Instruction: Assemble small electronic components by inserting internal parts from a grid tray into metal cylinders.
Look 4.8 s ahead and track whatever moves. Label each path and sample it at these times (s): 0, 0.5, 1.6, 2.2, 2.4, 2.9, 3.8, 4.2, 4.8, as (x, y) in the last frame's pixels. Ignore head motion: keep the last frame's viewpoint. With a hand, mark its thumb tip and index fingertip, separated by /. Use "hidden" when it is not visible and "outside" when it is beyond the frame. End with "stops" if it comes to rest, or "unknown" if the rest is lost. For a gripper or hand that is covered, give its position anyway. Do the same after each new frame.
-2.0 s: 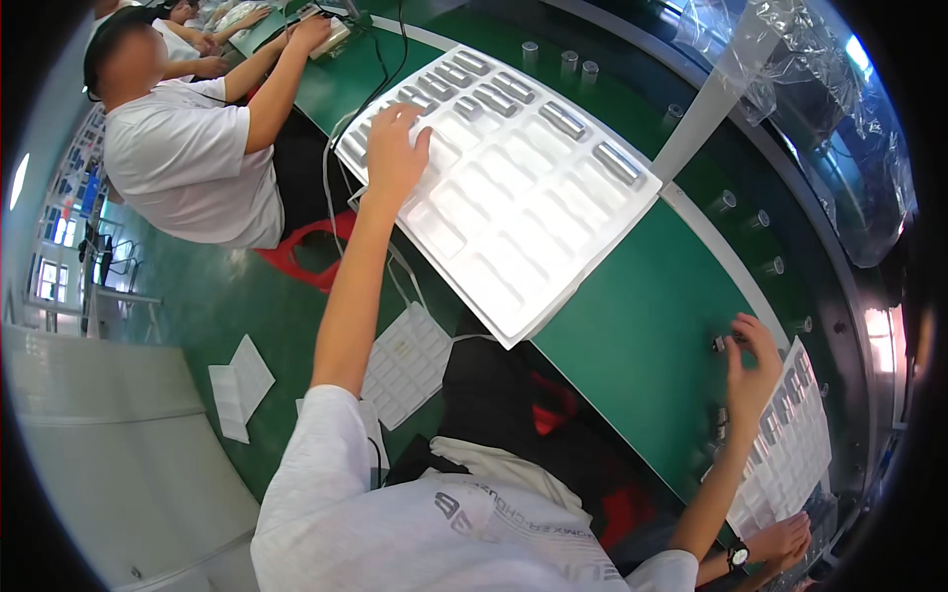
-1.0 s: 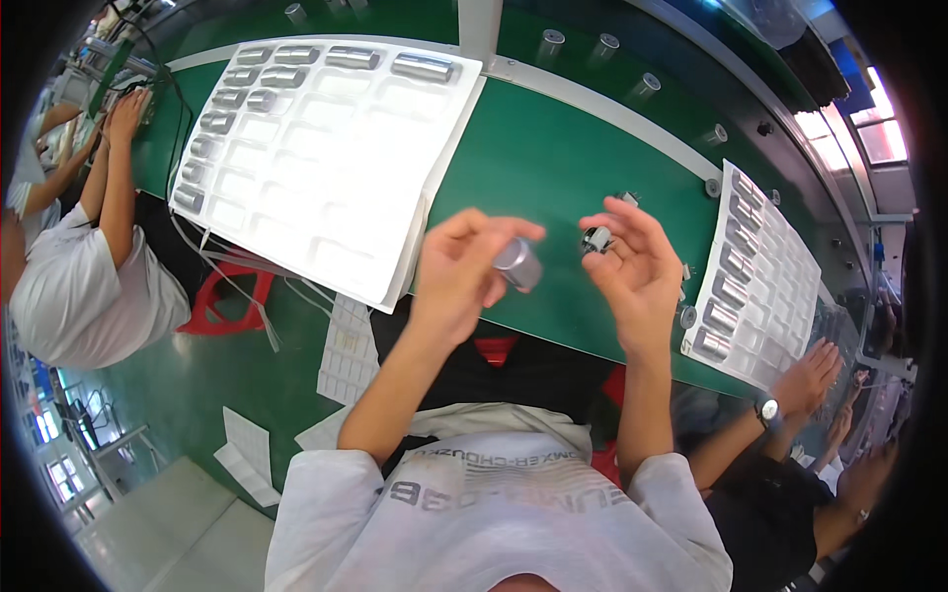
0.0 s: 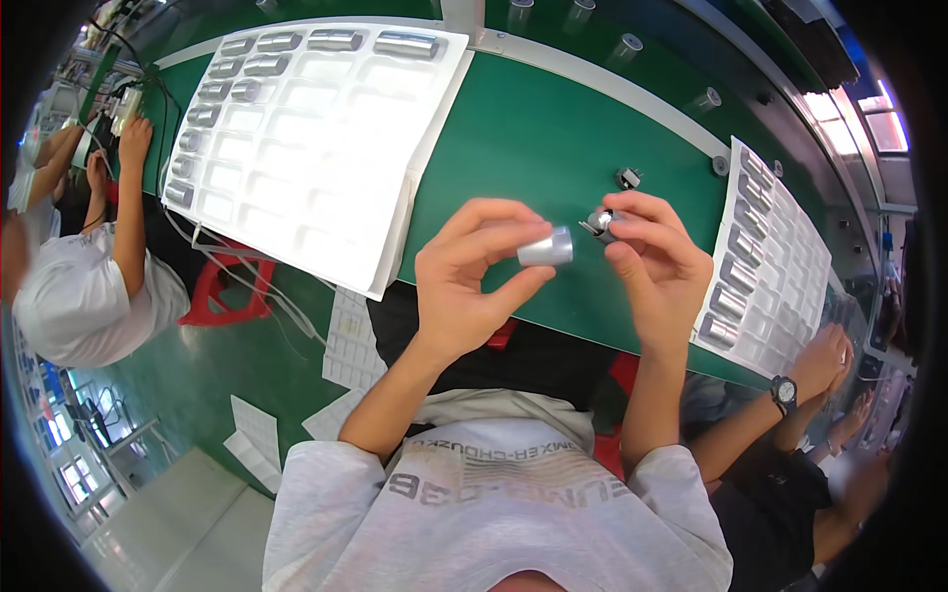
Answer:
silver metal cylinder: (545, 247) (550, 252) (576, 249) (576, 254) (583, 249) (642, 24) hidden hidden hidden
grey pronged plug insert: (600, 223) (578, 245) (602, 240) (590, 235) (591, 234) hidden hidden hidden hidden
silver metal cylinder: (179, 194) (179, 194) (179, 194) (179, 194) (179, 194) (185, 191) (196, 185) (534, 228) (522, 218)
grey pronged plug insert: (628, 178) (628, 178) (628, 178) (628, 178) (628, 178) (628, 178) (629, 180) (599, 192) (630, 194)
left hand: (542, 273)/(546, 228) (550, 277)/(552, 238) (572, 281)/(566, 240) (576, 280)/(570, 245) (581, 267)/(573, 236) (436, 197)/(428, 169) (201, 181)/(201, 175) (539, 243)/(543, 197) (538, 235)/(514, 201)
right hand: (599, 254)/(615, 212) (584, 263)/(588, 227) (600, 254)/(605, 228) (575, 260)/(599, 208) (583, 253)/(598, 213) (642, 26)/(649, 9) (628, 198)/(627, 167) (608, 210)/(600, 170) (627, 203)/(624, 171)

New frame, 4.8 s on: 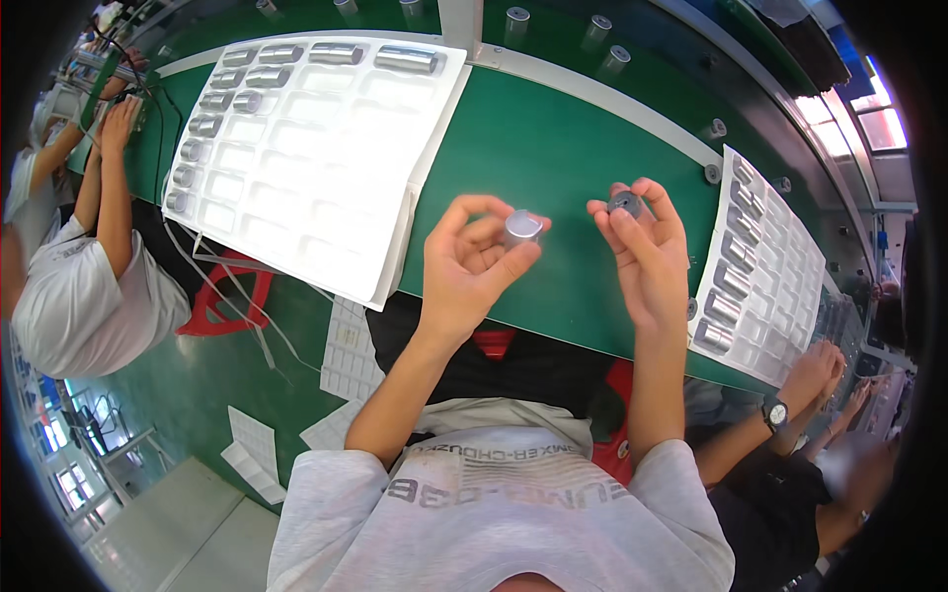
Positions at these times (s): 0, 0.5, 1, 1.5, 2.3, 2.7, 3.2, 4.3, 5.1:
silver metal cylinder: (520, 229) (537, 233) (545, 241) (550, 265) (544, 277) (549, 277) (577, 242) hidden hidden
grey pronged plug insert: (624, 204) (617, 206) (609, 217) (584, 253) (573, 261) (573, 265) hidden hidden hidden
silver metal cylinder: (176, 200) (176, 200) (176, 200) (176, 200) (176, 200) (176, 200) (176, 200) (188, 186) (544, 248)
left hand: (534, 245)/(511, 213) (545, 253)/(528, 214) (552, 261)/(544, 216) (543, 248)/(559, 238) (542, 250)/(557, 255) (552, 258)/(556, 259) (570, 228)/(565, 224) (180, 204)/(180, 189) (540, 263)/(553, 215)
right hand: (621, 213)/(618, 182) (655, 208)/(624, 184) (620, 236)/(631, 210) (596, 263)/(603, 238) (592, 274)/(590, 269) (586, 278)/(579, 261) (570, 245)/(577, 196) (665, 18)/(664, 3) (564, 253)/(579, 211)

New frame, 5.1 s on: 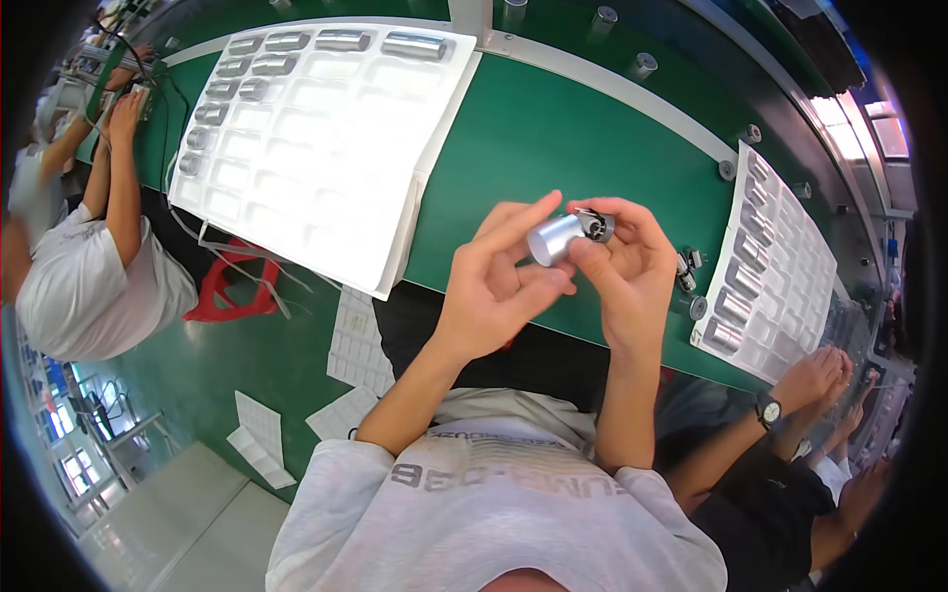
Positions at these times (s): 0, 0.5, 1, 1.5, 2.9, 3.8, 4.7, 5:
silver metal cylinder: (554, 240) (548, 229) (552, 258) (547, 253) (557, 272) (551, 222) (609, 16) (626, 25)
grey pronged plug insert: (595, 226) (598, 234) (591, 230) (596, 249) (587, 260) hidden hidden hidden
silver metal cylinder: (253, 89) (253, 89) (253, 89) (253, 89) (253, 89) (253, 89) (243, 96) (244, 107)
left hand: (550, 255)/(564, 206) (511, 212)/(547, 201) (546, 251)/(560, 219) (530, 240)/(554, 225) (539, 242)/(573, 251) (557, 219)/(565, 205) (254, 100)/(247, 79) (242, 108)/(237, 99)
right hand: (575, 245)/(591, 202) (606, 246)/(608, 206) (602, 249)/(601, 218) (593, 273)/(605, 238) (600, 273)/(593, 257) (563, 241)/(575, 185) (623, 13)/outside (631, 28)/(638, 11)

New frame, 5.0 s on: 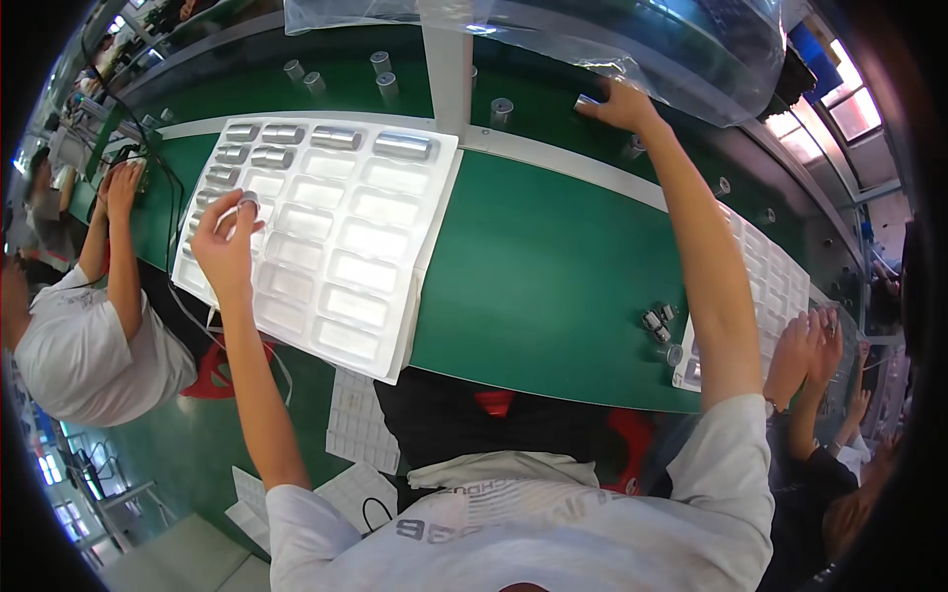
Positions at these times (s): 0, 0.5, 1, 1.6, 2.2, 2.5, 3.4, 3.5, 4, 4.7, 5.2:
silver metal cylinder: (588, 102) (563, 83) (558, 113) (536, 92) (532, 83) (522, 93) hidden hidden hidden hidden hidden
silver metal cylinder: (247, 203) (262, 252) (303, 259) (315, 275) (311, 289) (364, 349) (557, 303) (561, 305) (567, 314) (547, 317) (551, 323)
grey pronged plug insert: hidden hidden hidden hidden hidden hidden (627, 275) (622, 280) (602, 309) (608, 288) (577, 311)
left hand: (245, 203)/(238, 192) (266, 260)/(255, 242) (308, 269)/(295, 247) (319, 284)/(309, 263) (304, 296)/(301, 274) (344, 335)/(362, 318) (560, 321)/(555, 275) (566, 325)/(562, 276) (574, 331)/(569, 283) (549, 332)/(555, 284) (545, 331)/(549, 290)
right hand: (592, 101)/(598, 82) (562, 99)/(568, 76) (582, 121)/(536, 80) (521, 95)/(521, 85) (517, 85)/(521, 88) (673, 148)/(673, 133) (643, 287)/(640, 242) (637, 299)/(634, 251) (618, 319)/(611, 281) (619, 310)/(619, 287) (584, 323)/(581, 292)

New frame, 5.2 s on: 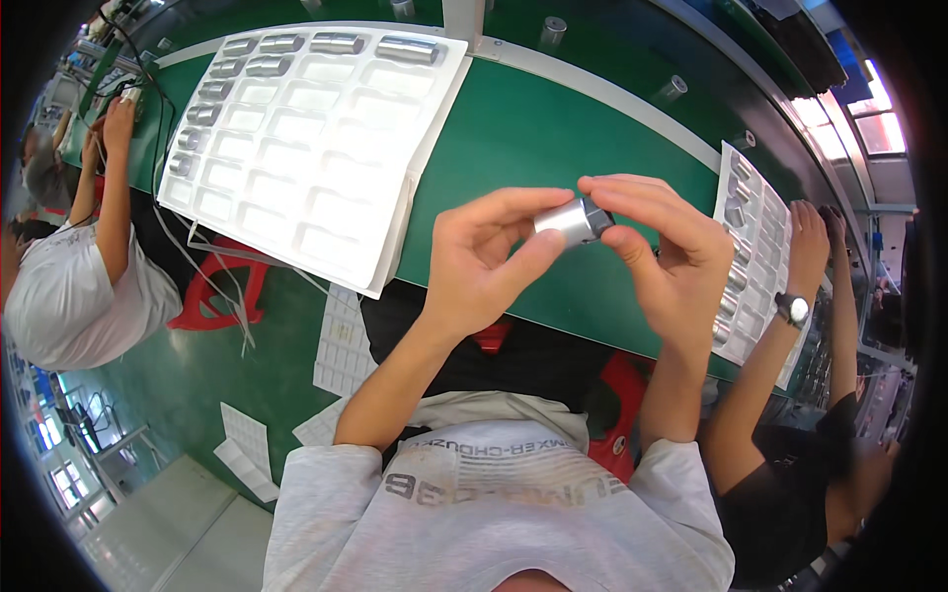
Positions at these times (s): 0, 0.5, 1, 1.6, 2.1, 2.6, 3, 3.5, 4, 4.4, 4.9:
silver metal cylinder: (564, 225) (575, 226) (584, 228) (571, 216) (576, 219) (576, 205) (673, 48) hidden hidden hidden hidden
grey pronged plug insert: (595, 216) (603, 216) (596, 212) (594, 194) (595, 201) hidden hidden hidden hidden hidden hidden
silver metal cylinder: (179, 163) (179, 163) (179, 163) (179, 163) (179, 163) (179, 163) (185, 162) (190, 162) (303, 187) (540, 270) (519, 249)
grey pronged plug insert: hidden hidden hidden hidden hidden hidden hidden hidden (671, 256) (641, 226) (608, 226)
left hand: (555, 239)/(563, 193) (564, 240)/(572, 199) (569, 236)/(576, 200) (562, 232)/(565, 190) (569, 236)/(568, 193) (573, 219)/(569, 182) (517, 183)/(501, 141) (181, 165)/(178, 155) (291, 186)/(308, 158) (524, 271)/(556, 261) (531, 265)/(520, 218)
right hand: (603, 232)/(601, 195) (611, 232)/(607, 197) (578, 222)/(597, 183) (599, 212)/(598, 186) (580, 235)/(599, 187) (574, 208)/(584, 172) (673, 53)/(677, 36) (709, 103)/(717, 72) (669, 267)/(671, 233) (644, 243)/(659, 230) (604, 246)/(616, 202)

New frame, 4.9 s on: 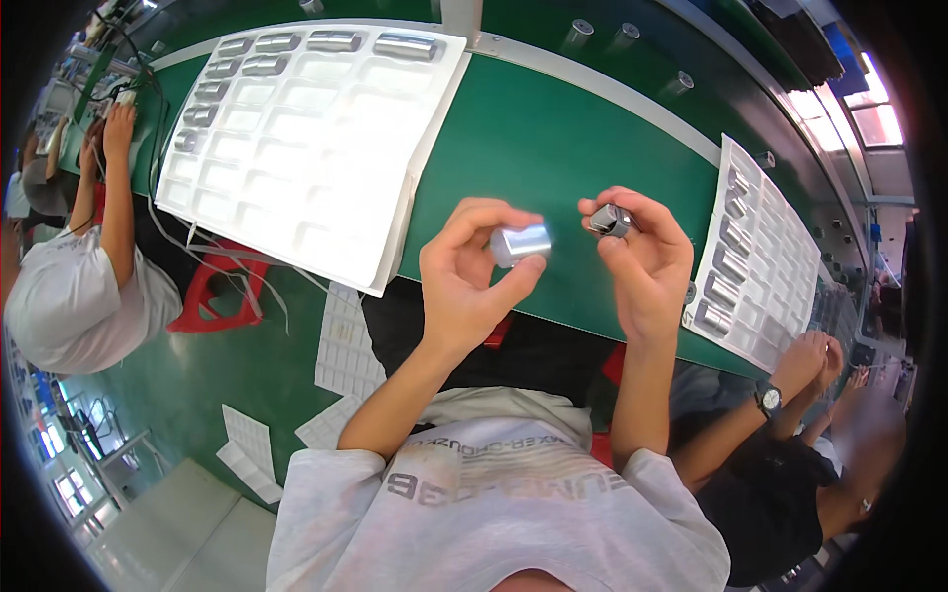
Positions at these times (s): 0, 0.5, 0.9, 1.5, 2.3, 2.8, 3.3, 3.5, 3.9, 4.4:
silver metal cylinder: (521, 244) (523, 242) (505, 247) (504, 249) (534, 148) hidden hidden hidden hidden hidden
grey pronged plug insert: (609, 221) (578, 219) (559, 227) (559, 228) hidden hidden hidden hidden hidden hidden
silver metal cylinder: (188, 141) (188, 141) (188, 141) (188, 141) hidden hidden (191, 137) (301, 224) (527, 255) (528, 235)
grey pronged plug insert: hidden hidden hidden hidden hidden hidden hidden (683, 188) (610, 212) (610, 199)
left hand: (534, 260)/(522, 214) (538, 267)/(527, 201) (537, 264)/(533, 202) (541, 267)/(537, 207) (514, 203)/(480, 148) (189, 146)/(193, 128) (179, 135)/(182, 124) (249, 222)/(294, 187) (543, 277)/(525, 212) (527, 234)/(535, 195)
right hand: (605, 241)/(616, 196) (590, 242)/(597, 197) (568, 250)/(576, 207) (559, 263)/(567, 220) (586, 143)/(585, 108) (683, 67)/(694, 42) (685, 248)/(700, 226) (675, 203)/(677, 176) (625, 220)/(629, 204) (623, 209)/(624, 172)

